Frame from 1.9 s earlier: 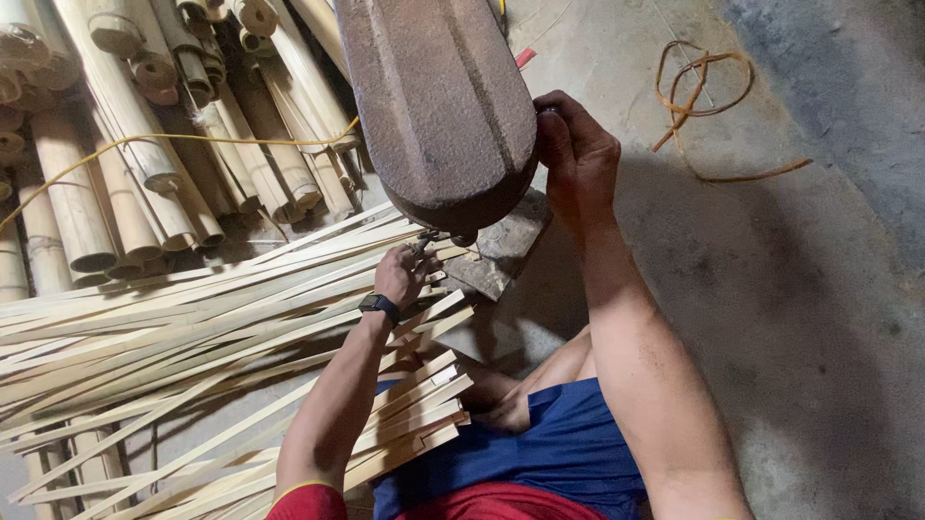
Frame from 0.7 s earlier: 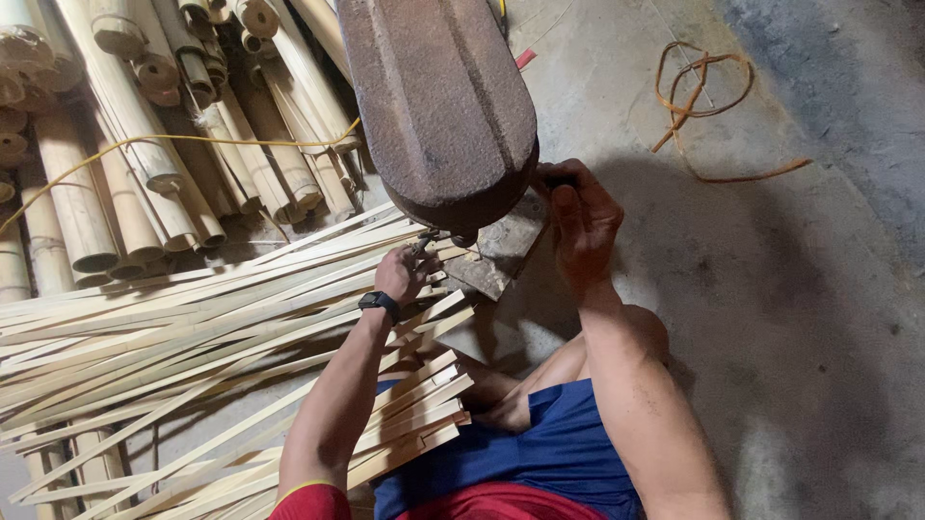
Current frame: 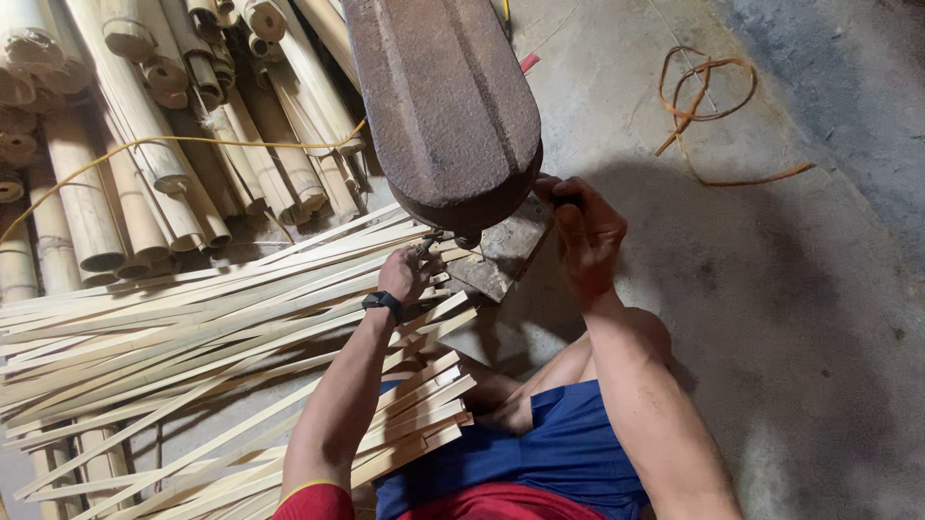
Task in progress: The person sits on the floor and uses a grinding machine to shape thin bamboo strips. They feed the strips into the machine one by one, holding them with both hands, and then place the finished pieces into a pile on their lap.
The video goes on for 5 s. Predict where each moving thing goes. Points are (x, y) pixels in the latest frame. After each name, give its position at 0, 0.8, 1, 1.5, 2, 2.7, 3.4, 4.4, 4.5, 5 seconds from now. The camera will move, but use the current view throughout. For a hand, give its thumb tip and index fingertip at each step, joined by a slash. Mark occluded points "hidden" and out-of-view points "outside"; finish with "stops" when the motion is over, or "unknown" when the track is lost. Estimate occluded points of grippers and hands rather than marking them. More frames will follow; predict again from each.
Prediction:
black machine lever handle: (567, 201) (545, 104) (547, 105) (547, 111) (547, 111) (561, 171) (565, 195) (547, 111) stops
thin bamboo strip: (275, 410) (275, 410) (275, 410) (254, 354) (248, 327) (246, 323) (246, 323) hidden hidden hidden
thin bamboo strip: (285, 426) (285, 426) (285, 426) (285, 426) (285, 426) (285, 426) (285, 426) (285, 426) (285, 426) (256, 368)
left hand: (440, 263)/(433, 258) (428, 264)/(426, 257) (402, 278)/(392, 261) (422, 284)/(422, 271) (427, 265)/(427, 257) (427, 266)/(426, 257) (433, 263)/(428, 259) (404, 263)/(399, 253) (418, 283)/(406, 269) (425, 279)/(423, 273)
right hand: (565, 210)/(554, 188) (544, 90)/(523, 85) (545, 89)/(525, 90) (544, 98)/(522, 98) (544, 103)/(521, 101) (566, 176)/(549, 160) (567, 203)/(554, 182) (545, 95)/(526, 102) (543, 93)/(523, 107) (544, 101)/(525, 106)

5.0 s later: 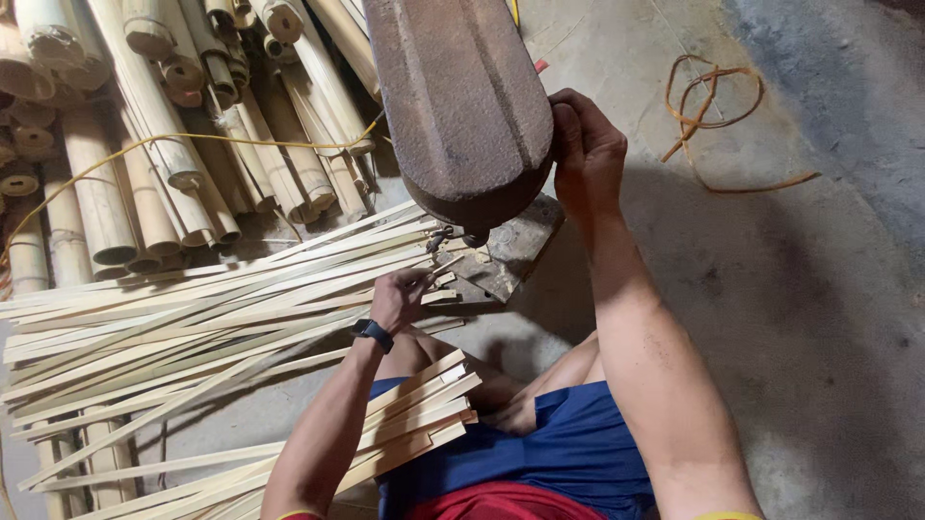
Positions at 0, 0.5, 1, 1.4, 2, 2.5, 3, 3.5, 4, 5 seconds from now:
black machine lever handle: (559, 116) (562, 117) (562, 119) (568, 139) (569, 173) (571, 186) (572, 186) (560, 107) (561, 109) (561, 116)
thin bamboo strip: (260, 361) (256, 315) (257, 312) (258, 313) (256, 313) (257, 312) (255, 313) (244, 309) hidden hidden
thin bamboo strip: hidden hidden hidden hidden hidden hidden hidden hidden (236, 382) (249, 329)
left hand: (430, 279)/(428, 272) (443, 257)/(429, 254) (446, 257)/(434, 259) (446, 259)/(437, 257) (445, 255)/(437, 251) (446, 257)/(435, 252) (444, 257)/(432, 254) (401, 259)/(392, 256) (417, 360)/(420, 351) (437, 258)/(422, 264)
right hand: (558, 103)/(539, 108) (557, 108)/(540, 109) (560, 108)/(541, 113) (571, 138)/(555, 134) (576, 179)/(557, 164) (576, 191)/(553, 177) (573, 187)/(558, 175) (557, 92)/(535, 101) (559, 96)/(535, 108) (557, 104)/(537, 111)

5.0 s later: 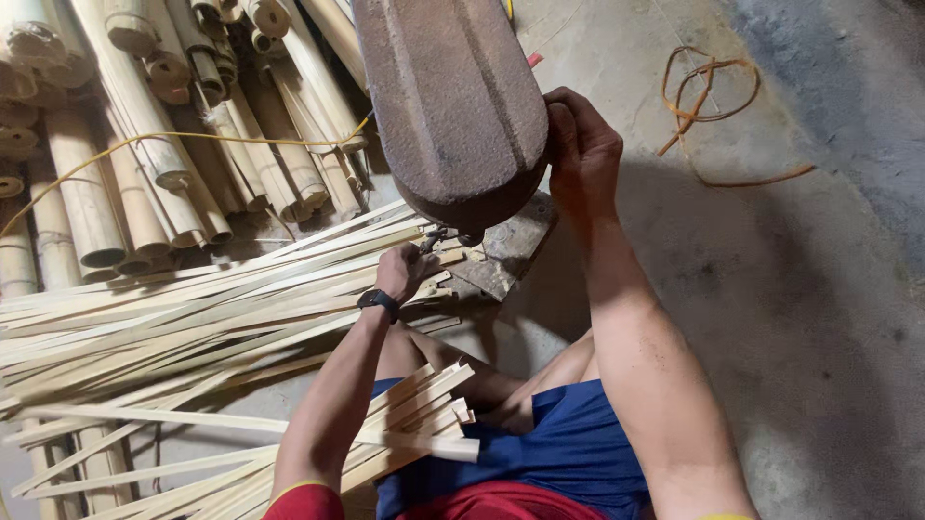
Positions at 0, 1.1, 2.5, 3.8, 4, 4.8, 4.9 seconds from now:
black machine lever handle: (556, 114) (565, 152) (572, 210) (553, 107) stops
thin bamboo strip: (253, 423) (253, 423) (253, 423) (247, 350) (262, 338) (253, 316) (253, 318)
left hand: (434, 259)/(419, 264) (447, 250)/(430, 253) (448, 250)/(433, 246) (397, 324)/(407, 300) (414, 288)/(415, 274) (417, 264)/(422, 256) (416, 264)/(423, 256)
right hand: (553, 103)/(532, 110) (569, 153)/(553, 145) (569, 215)/(560, 197) (567, 89)/(538, 109) stops

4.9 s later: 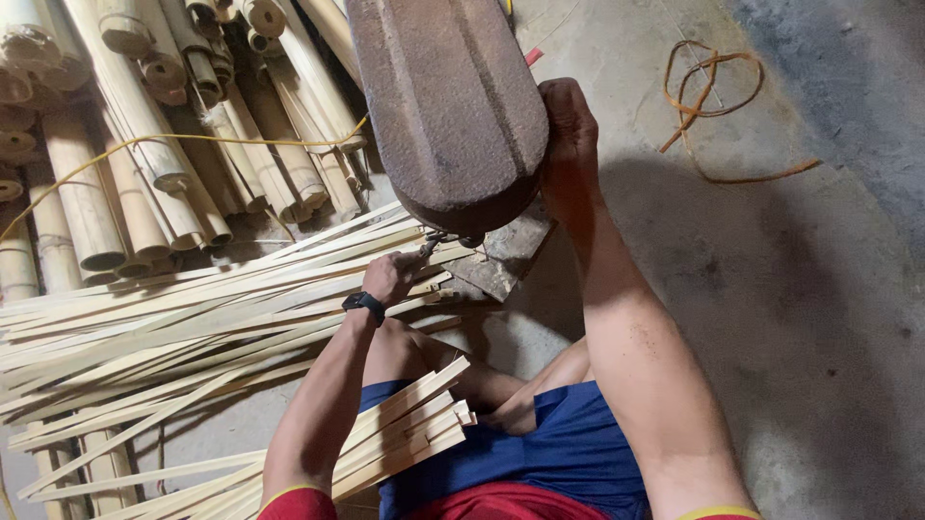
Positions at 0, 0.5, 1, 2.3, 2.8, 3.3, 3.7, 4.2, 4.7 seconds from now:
black machine lever handle: (551, 107) (557, 125) (563, 168) (554, 158) (546, 82) stops
thin bamboo strip: hidden hidden hidden hidden hidden (285, 431) (276, 434) (254, 374) (249, 329)
left hand: (416, 267)/(422, 259) (420, 266)/(422, 260) (426, 267)/(427, 258) (436, 258)/(423, 258) (393, 284)/(377, 259) (416, 346)/(415, 332) (402, 356)/(410, 350) (420, 283)/(415, 270) (436, 264)/(425, 258)
right hand: (561, 92)/(532, 111) (570, 115)/(542, 124) (579, 164)/(557, 167) (567, 128)/(552, 142) (563, 57)/(522, 84) (564, 54)/(523, 85) (563, 61)/(519, 83) (556, 62)/(516, 89) (556, 57)/(521, 97)

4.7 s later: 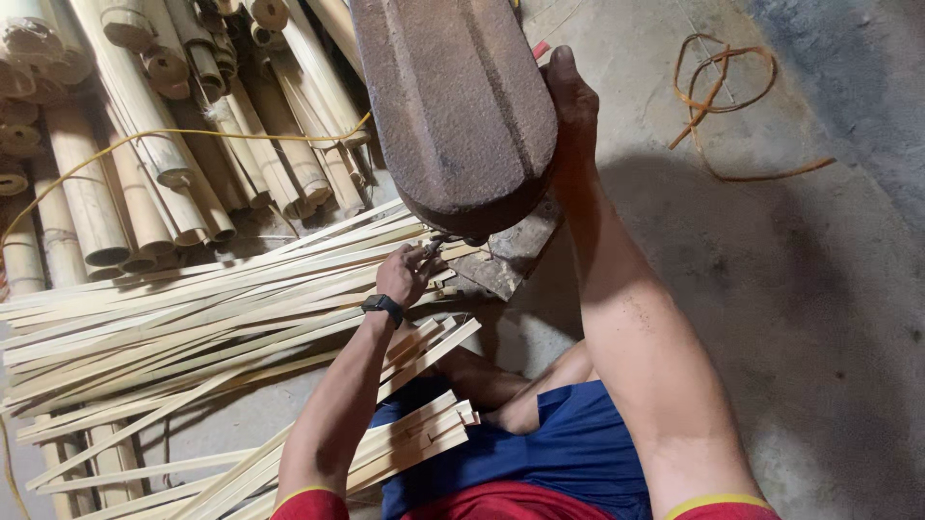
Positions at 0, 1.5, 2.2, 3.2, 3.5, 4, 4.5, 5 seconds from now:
black machine lever handle: (552, 81) (572, 199) (560, 125) (553, 91) (557, 91) (558, 96) (575, 177) (576, 195)
thin bamboo strip: (286, 436) (286, 436) (286, 436) (276, 395) (257, 342) (249, 327) stops
left hand: (440, 262)/(429, 256) (441, 261)/(430, 254) (442, 265)/(432, 256) (409, 300)/(416, 282) (436, 266)/(424, 257) (441, 260)/(430, 261) stops
right hand: (566, 55)/(529, 95) (593, 173)/(568, 194) (565, 102)/(556, 108) (585, 67)/(539, 105) (589, 69)/(535, 101) (592, 69)/(532, 103) (610, 142)/(564, 164) (608, 161)/(567, 189)

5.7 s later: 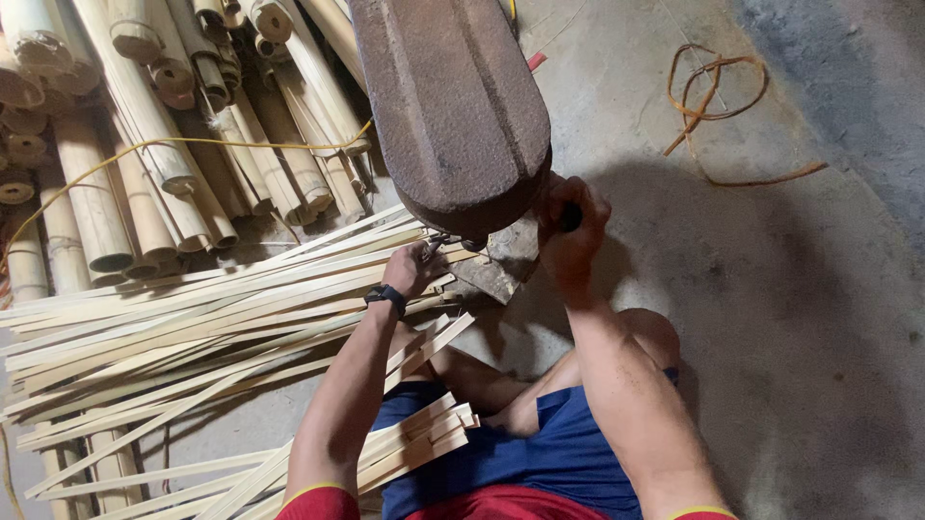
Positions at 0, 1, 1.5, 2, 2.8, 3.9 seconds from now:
black machine lever handle: (568, 217) (551, 100) (551, 109) (545, 114) (552, 116) (565, 187)
thin bamboo strip: (299, 441) (299, 441) (292, 407) (280, 381) (254, 333) (253, 331)
left hand: (445, 262)/(432, 260) (406, 328)/(396, 321) (411, 310)/(412, 299) (434, 287)/(434, 285) (438, 270)/(432, 261) (442, 268)/(434, 260)
right hand: (593, 185)/(564, 210) (573, 79)/(563, 112) (571, 90)/(560, 122) (568, 93)/(548, 125) (576, 95)/(534, 128) (594, 153)/(555, 186)

